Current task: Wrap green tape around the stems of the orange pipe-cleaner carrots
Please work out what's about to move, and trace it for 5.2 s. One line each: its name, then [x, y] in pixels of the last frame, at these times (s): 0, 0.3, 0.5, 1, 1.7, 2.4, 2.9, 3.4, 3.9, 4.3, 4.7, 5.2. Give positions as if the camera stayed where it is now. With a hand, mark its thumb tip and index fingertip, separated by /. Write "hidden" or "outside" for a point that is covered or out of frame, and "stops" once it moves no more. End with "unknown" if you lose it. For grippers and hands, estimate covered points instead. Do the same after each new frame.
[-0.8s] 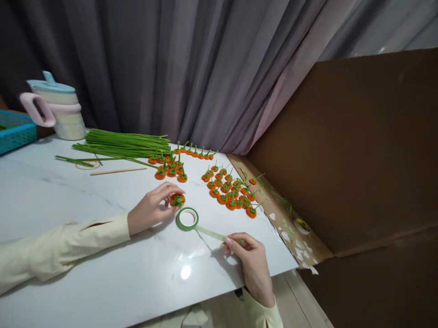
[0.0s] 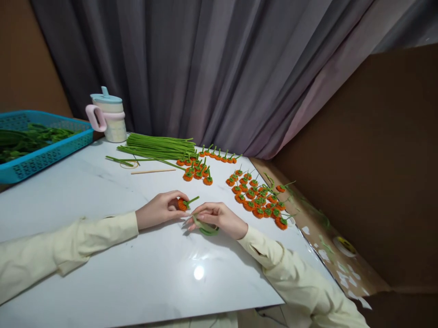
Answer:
orange pipe-cleaner carrot with green stem: [184, 204] [185, 207] [185, 202] [204, 230] [211, 223] [220, 228] [184, 220] [174, 215] [178, 213] [177, 212] [177, 215] [175, 215]
roll of green floral tape: [209, 226] [207, 224] [206, 223] [213, 207] [217, 212] [229, 212] [232, 206] [226, 201] [223, 204] stops
left hand: [189, 214]/[188, 205] [186, 211]/[191, 206] [185, 208]/[189, 201] [205, 233]/[210, 232] [216, 227]/[213, 226] [226, 229]/[225, 228] [188, 222]/[188, 222] [175, 217]/[178, 215] [177, 220]/[183, 211] [175, 216]/[183, 208] [171, 217]/[181, 218] [173, 223]/[186, 213]
right hand: [199, 216]/[191, 217] [204, 209]/[196, 213] [213, 199]/[207, 203] [243, 183]/[240, 186] [236, 204]/[237, 207] [248, 199]/[244, 201] [227, 201]/[227, 206] [229, 202]/[221, 203] [187, 221]/[181, 228] [186, 216]/[183, 220] [185, 212]/[183, 219] [185, 213]/[184, 215]

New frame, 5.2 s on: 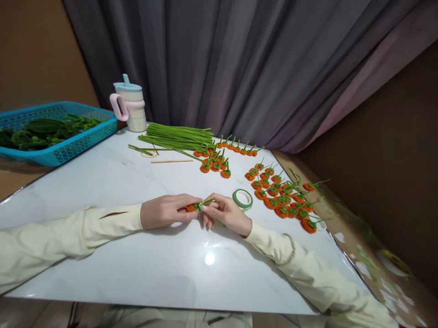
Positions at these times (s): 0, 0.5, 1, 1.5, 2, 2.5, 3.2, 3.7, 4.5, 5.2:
orange pipe-cleaner carrot with green stem: [194, 208] [196, 212] [196, 212] [196, 212] [201, 216] [208, 208] stops
left hand: [191, 215]/[204, 206] [188, 212]/[206, 208] [189, 213]/[204, 211] [190, 214]/[204, 210] [191, 217]/[207, 216] [198, 207]/[212, 206] [198, 207]/[210, 206] stops
right hand: [204, 207]/[203, 208] [202, 210]/[203, 211] [202, 211]/[204, 211] [204, 209]/[204, 211] [207, 212]/[207, 212] [215, 205]/[213, 205] [214, 206]/[211, 207] [214, 205]/[211, 209] [214, 208]/[213, 209] [214, 209]/[213, 209]

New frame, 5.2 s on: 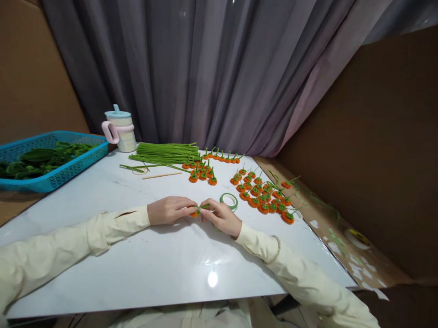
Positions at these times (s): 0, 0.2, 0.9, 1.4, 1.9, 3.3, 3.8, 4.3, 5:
orange pipe-cleaner carrot with green stem: [195, 212] [195, 214] [195, 215] [194, 217] [195, 217] [195, 221] [195, 222] [196, 223] [195, 218]
left hand: [188, 213]/[199, 212] [187, 213]/[198, 212] [186, 212]/[197, 214] [185, 214]/[197, 216] [188, 215]/[198, 215] [186, 217]/[198, 219] [186, 218]/[198, 220] [187, 219]/[200, 220] [195, 219]/[196, 219]
right hand: [201, 210]/[200, 211] [201, 210]/[200, 212] [201, 212]/[200, 208] [203, 215]/[197, 215] [203, 215]/[199, 214] [201, 219]/[201, 219] [200, 220]/[203, 223] [202, 220]/[204, 224] [208, 217]/[203, 222]

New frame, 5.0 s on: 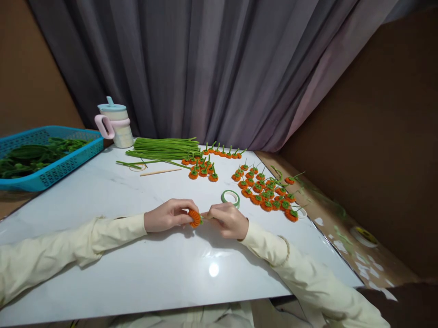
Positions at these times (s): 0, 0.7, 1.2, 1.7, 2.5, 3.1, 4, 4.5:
orange pipe-cleaner carrot with green stem: [196, 218] [194, 215] [195, 220] [193, 218] [193, 217] [194, 204] [196, 210] [196, 211]
left hand: [196, 219]/[197, 219] [195, 215]/[197, 216] [193, 223]/[202, 222] [190, 223]/[198, 228] [198, 211]/[198, 214] [195, 198]/[194, 197] [195, 216]/[198, 212] [194, 215]/[201, 210]
right hand: [210, 217]/[204, 221] [207, 218]/[203, 218] [208, 222]/[201, 220] [209, 223]/[200, 221] [207, 218]/[201, 220] [207, 211]/[206, 215] [202, 208]/[202, 211] [201, 212]/[201, 210]

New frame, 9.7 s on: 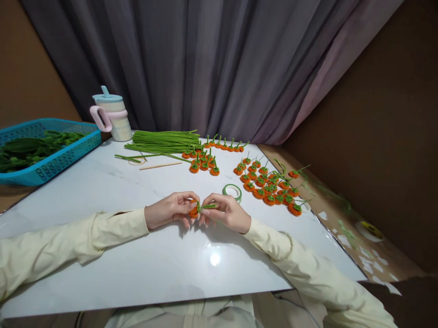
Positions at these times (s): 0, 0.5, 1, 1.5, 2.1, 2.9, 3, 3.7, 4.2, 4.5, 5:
left hand: [200, 205]/[199, 206] [200, 202]/[198, 203] [201, 206]/[197, 206] [202, 205]/[198, 205] [201, 204]/[198, 204] [200, 201]/[197, 209] [200, 196]/[199, 204] [196, 209]/[203, 208] [197, 212]/[203, 208] stops

